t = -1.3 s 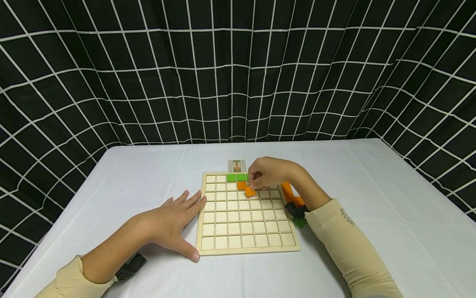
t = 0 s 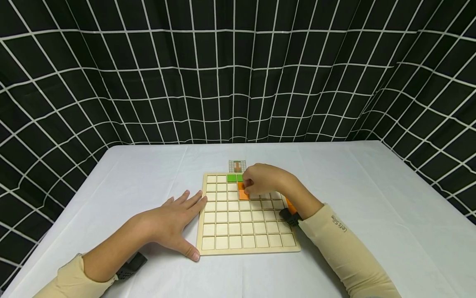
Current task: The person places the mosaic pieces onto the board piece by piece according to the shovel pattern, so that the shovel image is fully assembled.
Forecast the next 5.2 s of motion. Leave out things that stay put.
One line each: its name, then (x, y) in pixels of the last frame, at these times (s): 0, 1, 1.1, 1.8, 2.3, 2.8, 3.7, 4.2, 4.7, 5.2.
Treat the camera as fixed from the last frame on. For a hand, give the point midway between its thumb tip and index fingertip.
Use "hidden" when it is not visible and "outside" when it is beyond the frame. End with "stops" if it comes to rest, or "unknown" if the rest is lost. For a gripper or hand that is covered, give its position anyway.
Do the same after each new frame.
orange square tile: (287, 188) (287, 188) (287, 188) (286, 187) (286, 185) (287, 183) (274, 188) (269, 191) (259, 195) (245, 199)
right hand: (253, 192) (279, 187) (286, 184) (291, 189) (291, 186) (295, 183) (283, 189) (279, 190) (268, 192) (257, 196)

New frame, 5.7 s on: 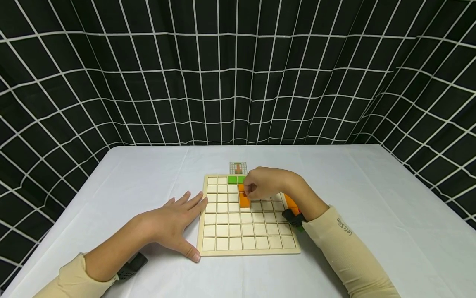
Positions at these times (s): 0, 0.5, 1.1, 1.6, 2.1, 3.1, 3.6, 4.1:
right hand: (255, 199) (255, 203) (256, 204) (257, 203) (268, 199) (291, 198) stops

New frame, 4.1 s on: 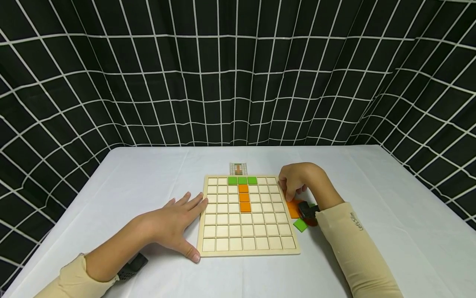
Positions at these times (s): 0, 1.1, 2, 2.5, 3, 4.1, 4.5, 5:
orange square tile: (289, 197) (291, 196) (278, 203) (261, 210) (249, 212) (247, 215) stops
right hand: (292, 198) (295, 195) (283, 201) (268, 208) (258, 209) (251, 213) stops

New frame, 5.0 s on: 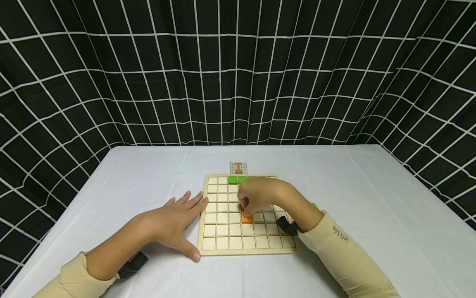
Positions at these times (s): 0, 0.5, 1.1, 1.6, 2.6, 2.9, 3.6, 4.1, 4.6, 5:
right hand: (253, 215) (256, 213) (258, 207) (255, 208) (298, 201) (298, 211) (299, 205) stops

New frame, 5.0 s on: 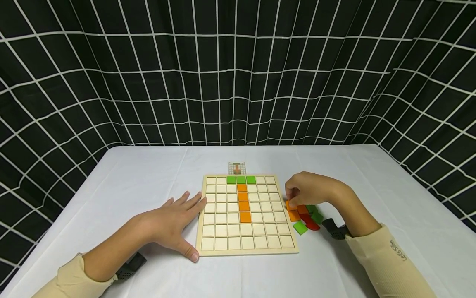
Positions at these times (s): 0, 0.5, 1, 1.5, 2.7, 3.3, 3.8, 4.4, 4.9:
orange square tile: (291, 205) (289, 208) (271, 211) (255, 212) (233, 216) stops
right hand: (296, 205) (294, 207) (278, 208) (262, 208) (245, 209) (250, 222) (262, 230) (304, 213) (299, 216)

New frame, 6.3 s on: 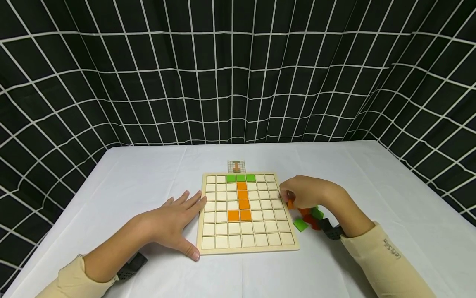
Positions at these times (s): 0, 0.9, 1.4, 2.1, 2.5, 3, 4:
orange square tile: (292, 204) (273, 210) (262, 213) (257, 215) stops
orange square tile: (304, 211) (304, 211) (304, 211) (304, 211) (304, 211) (301, 207) (292, 208)
right hand: (297, 205) (281, 211) (273, 212) (266, 214) (276, 210) (308, 210) (299, 207)

